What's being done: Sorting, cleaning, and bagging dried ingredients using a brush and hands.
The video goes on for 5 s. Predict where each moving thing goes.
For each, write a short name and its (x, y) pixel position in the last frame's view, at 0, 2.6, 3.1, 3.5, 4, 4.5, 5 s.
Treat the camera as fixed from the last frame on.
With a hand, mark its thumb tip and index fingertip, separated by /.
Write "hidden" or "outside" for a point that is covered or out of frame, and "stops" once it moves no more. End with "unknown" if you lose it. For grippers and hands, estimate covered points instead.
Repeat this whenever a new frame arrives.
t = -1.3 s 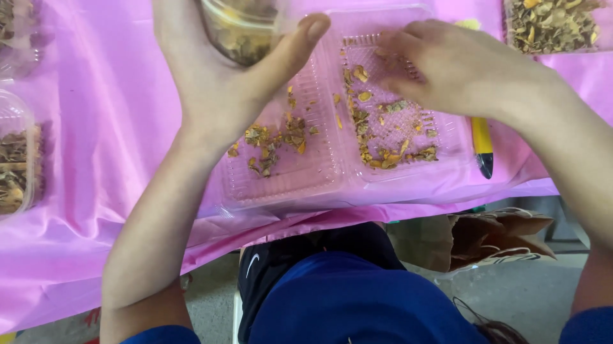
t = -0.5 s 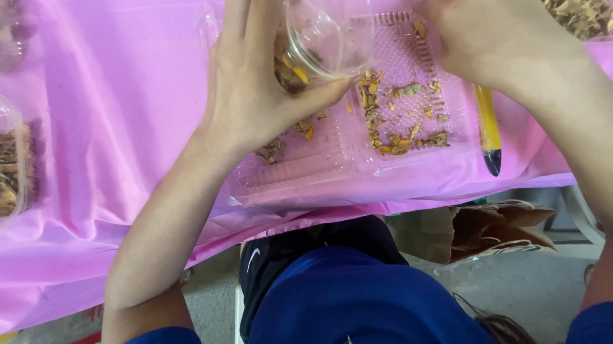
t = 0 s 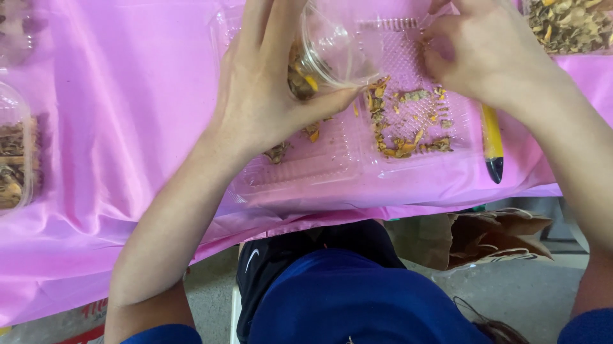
clear plastic bag of dried pieces: (328, 53) (287, 40) (319, 52) (322, 54) (336, 53) (332, 53) (329, 71)
left hand: (365, 84)/outside (362, 43)/(286, 5) (364, 81)/(303, 6) (361, 88)/outside (377, 91)/outside (376, 84)/outside outside
right hand: (432, 51)/(426, 48) (454, 87)/(419, 63) (392, 164)/(376, 123) (398, 132)/(390, 125) (488, 31)/(462, 43) outside/(360, 11) (379, 39)/(383, 14)

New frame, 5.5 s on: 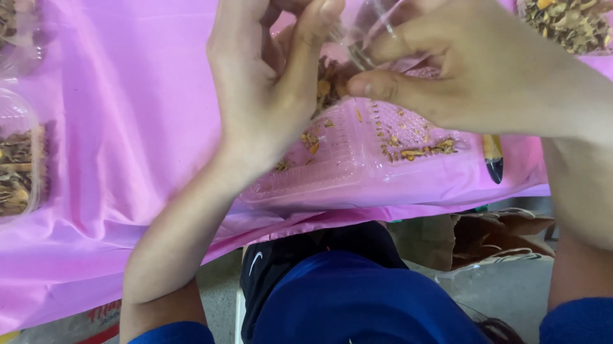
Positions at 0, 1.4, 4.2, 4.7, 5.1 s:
clear plastic bag of dried pieces: (335, 67) (357, 97) hidden outside outside
left hand: (323, 2)/(311, 0) (358, 61)/(362, 54) unknown
right hand: (353, 93)/(366, 86) (409, 67)/(402, 61) (580, 162)/(533, 167) (574, 157)/(526, 172) (571, 159)/(526, 173)

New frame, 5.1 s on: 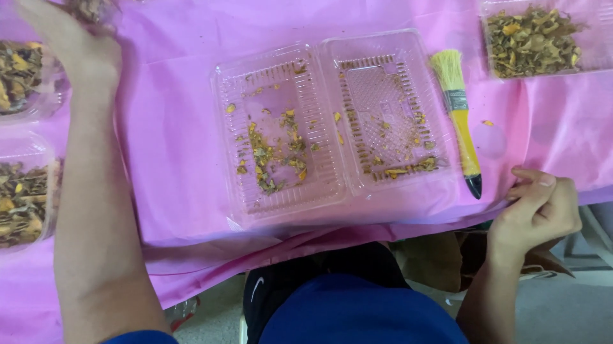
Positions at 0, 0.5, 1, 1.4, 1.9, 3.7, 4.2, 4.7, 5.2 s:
clear plastic bag of dried pieces: (91, 10) (91, 9) (83, 0) (83, 4) outside stops
clear clamshell container with crumbs: (330, 126) (330, 126) (330, 126) (330, 126) (322, 114) outside (605, 194) (604, 147) (573, 137)
clear clamshell container of dried yellow slices: (546, 36) (546, 36) (546, 36) (546, 36) (546, 36) hidden hidden (336, 48) (278, 120)
left hand: (76, 43)/outside (89, 24)/outside (84, 28)/outside (90, 12)/outside (196, 103)/(82, 55) unknown
right hand: (554, 175)/(515, 190) (552, 175)/(514, 191) (467, 200)/(480, 179) (384, 210)/(399, 193) (384, 170)/(337, 159) outside outside outside (589, 199)/(587, 188)

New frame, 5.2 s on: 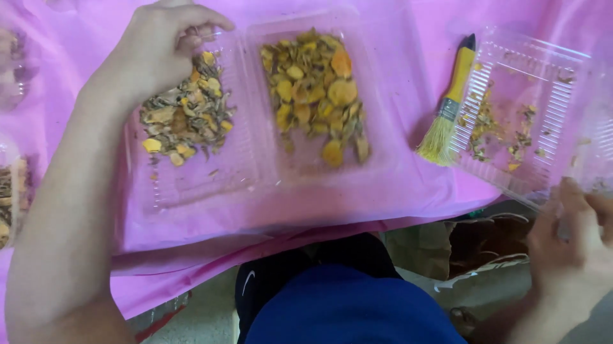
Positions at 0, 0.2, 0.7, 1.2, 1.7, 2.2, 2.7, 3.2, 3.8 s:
clear clamshell container with crumbs: (556, 129) (551, 127) (539, 74) (546, 16) (580, 53) stops
clear clamshell container of dried yellow slices: (254, 110) (260, 123) (264, 120) (266, 125) (262, 114) (261, 118) (252, 116) stops
left hand: (186, 49)/(230, 30) (217, 48)/(249, 35) (310, 209)/(324, 135) (336, 203)/(328, 172) (332, 198)/(327, 175) (317, 199)/(322, 193) (283, 208)/(272, 189) (282, 205)/(271, 184) (278, 205)/(279, 191)
right hand: (568, 193)/(567, 181) (551, 190)/(544, 178) (514, 139)/(518, 107) (486, 52)/(519, 22) (530, 109)/(547, 103) (474, 156)/(481, 139) (416, 155)/(433, 119) (412, 155)/(430, 123) (411, 155)/(434, 134)

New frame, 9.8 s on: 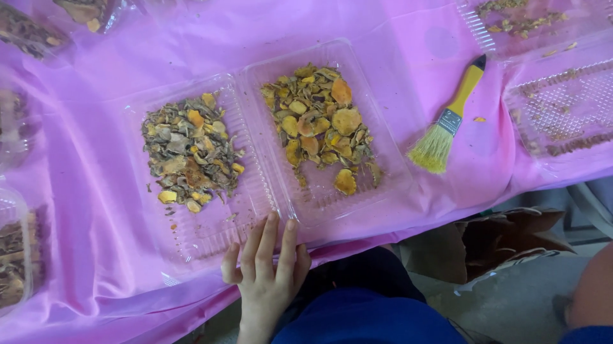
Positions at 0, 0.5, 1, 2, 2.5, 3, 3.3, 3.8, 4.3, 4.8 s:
clear clamshell container of dried yellow slices: (261, 153) (261, 153) (261, 153) (260, 150) (274, 147) (284, 149) stops
yellow-handled brush: (452, 115) (452, 115) (452, 115) (440, 123) (438, 120) (435, 122) (435, 121) (436, 121) (439, 122) (439, 108)
left hand: (301, 242)/(292, 224) (300, 242)/(293, 224) (300, 244)/(292, 224) (301, 241)/(293, 220) (306, 235)/(304, 216) (240, 233)/(233, 221) (231, 209)/(216, 159) (216, 205)/(228, 187) (316, 108)/(333, 103) (344, 84)/(354, 90)

